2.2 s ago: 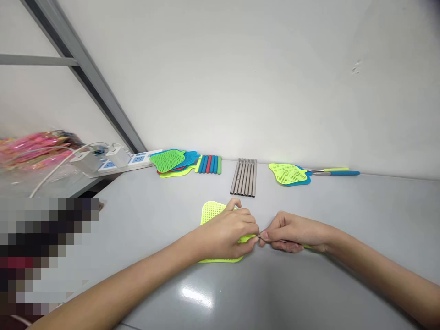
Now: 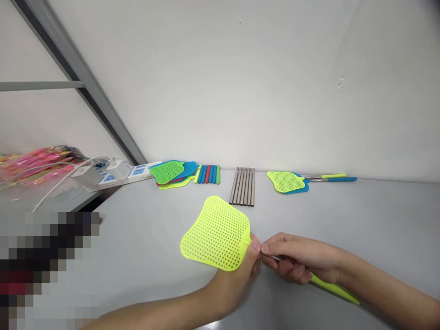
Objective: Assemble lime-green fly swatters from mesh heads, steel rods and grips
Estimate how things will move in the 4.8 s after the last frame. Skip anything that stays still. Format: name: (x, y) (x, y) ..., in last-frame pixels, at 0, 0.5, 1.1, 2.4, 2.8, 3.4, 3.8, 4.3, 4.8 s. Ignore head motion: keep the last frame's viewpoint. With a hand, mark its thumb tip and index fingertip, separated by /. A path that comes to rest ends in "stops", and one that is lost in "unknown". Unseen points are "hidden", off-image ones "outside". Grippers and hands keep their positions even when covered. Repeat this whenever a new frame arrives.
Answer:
lime-green fly swatter with steel rod: (238, 241) (238, 243) (237, 235) (236, 250) (237, 251) (233, 240) (228, 233) (233, 241) (235, 242)
left hand: (257, 240)/(257, 264) (259, 244)/(258, 265) (245, 237)/(252, 263) (258, 251)/(267, 282) (260, 252)/(261, 281) (254, 240)/(258, 268) (248, 229)/(247, 252) (261, 240)/(264, 265) (262, 240)/(262, 268)
right hand: (263, 250)/(278, 266) (262, 247)/(283, 268) (265, 249)/(276, 270) (264, 257)/(281, 283) (264, 254)/(287, 282) (266, 235)/(270, 271) (269, 244)/(272, 265) (268, 248)/(271, 267) (266, 251)/(272, 270)

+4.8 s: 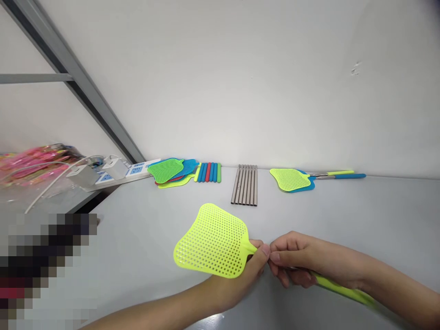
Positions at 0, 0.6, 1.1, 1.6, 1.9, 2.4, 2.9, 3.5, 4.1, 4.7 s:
lime-green fly swatter with steel rod: (238, 246) (237, 247) (237, 250) (229, 237) (230, 243) (231, 245) (233, 243) (230, 241) (228, 231) (211, 221)
left hand: (268, 244)/(267, 274) (267, 243)/(265, 276) (267, 247)/(258, 279) (254, 234)/(252, 268) (261, 239)/(261, 278) (262, 239)/(262, 275) (262, 237)/(262, 276) (256, 233)/(262, 275) (250, 227)/(257, 254) (225, 215)/(236, 229)
right hand: (272, 257)/(279, 277) (272, 255)/(280, 276) (271, 256)/(294, 279) (277, 244)/(280, 271) (276, 250)/(284, 280) (276, 251)/(289, 279) (272, 258)/(297, 268) (271, 263)/(290, 278) (274, 251)/(277, 273) (292, 246)/(293, 257)

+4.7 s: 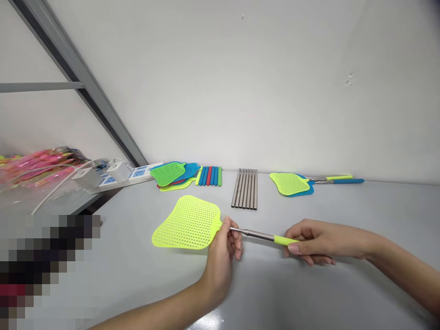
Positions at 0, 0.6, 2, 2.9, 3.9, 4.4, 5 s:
lime-green fly swatter with steel rod: (212, 224) (212, 227) (226, 241) (229, 239) (229, 239) (227, 233) (230, 235)
left hand: (226, 218)/(236, 232) (230, 219)/(236, 234) (249, 230)/(260, 251) (259, 239)/(256, 246) (259, 243)/(259, 244) (236, 225)/(251, 242) (246, 224)/(258, 249)
right hand: (291, 249)/(292, 260) (302, 240)/(295, 247) (273, 236)/(271, 256) (269, 237)/(274, 264) (270, 239)/(268, 263) (267, 238)/(260, 255) (264, 233)/(265, 256)

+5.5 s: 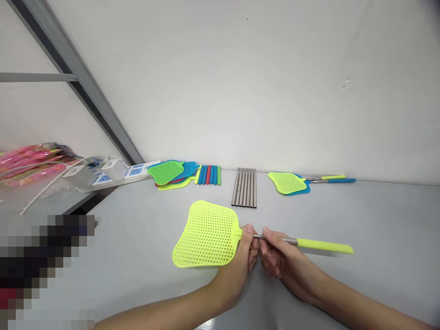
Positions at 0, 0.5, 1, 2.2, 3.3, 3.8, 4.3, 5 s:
lime-green fly swatter with steel rod: (230, 234) (232, 233) (231, 231) (228, 232) (223, 247) stops
left hand: (251, 224)/(259, 255) (252, 221)/(252, 244) (250, 221)/(250, 245) (248, 223)/(252, 249) (261, 234)/(259, 267) unknown
right hand: (263, 231)/(267, 255) (263, 230)/(275, 252) (266, 229)/(276, 251) (268, 230)/(278, 256) (269, 236)/(276, 268) (267, 241)/(283, 266) stops

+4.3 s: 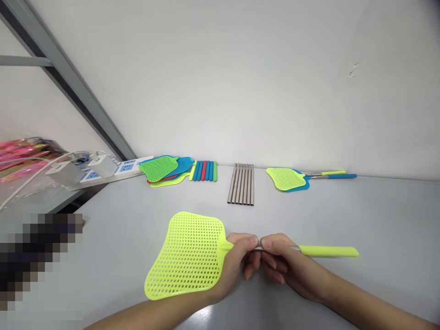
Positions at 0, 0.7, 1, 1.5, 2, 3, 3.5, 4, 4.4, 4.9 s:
lime-green fly swatter with steel rod: (217, 248) (215, 249) (215, 246) (215, 242) (214, 241) (218, 219) (221, 226) stops
right hand: (264, 242)/(279, 268) (264, 241)/(279, 266) (264, 240)/(281, 263) (267, 237)/(286, 256) (271, 236)/(288, 256) (270, 228)/(282, 253) (267, 228)/(271, 254) (267, 228)/(275, 255) (265, 227)/(271, 254) (266, 226)/(271, 253)

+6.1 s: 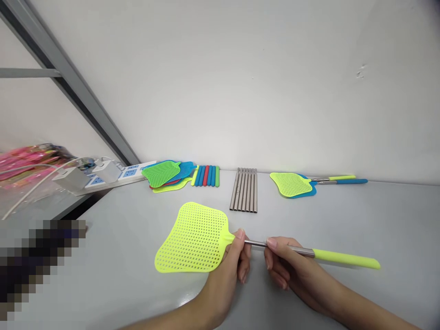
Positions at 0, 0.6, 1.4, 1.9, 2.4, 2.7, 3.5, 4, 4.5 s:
lime-green fly swatter with steel rod: (219, 237) (219, 237) (221, 232) (218, 227) (215, 226) (215, 225) (216, 223) (214, 222) (210, 227)
left hand: (241, 233)/(244, 271) (240, 230)/(241, 266) (244, 224)/(238, 254) (241, 221)/(237, 248) (239, 220)/(233, 245) (239, 219)/(233, 243) (240, 217)/(234, 240) (242, 218)/(236, 241) (236, 217)/(243, 239)
right hand: (269, 239)/(272, 270) (270, 237)/(275, 269) (271, 232)/(287, 260) (273, 228)/(288, 255) (275, 227)/(292, 251) (276, 225)/(292, 250) (278, 222)/(293, 247) (276, 223)/(287, 252) (274, 231)/(281, 261)

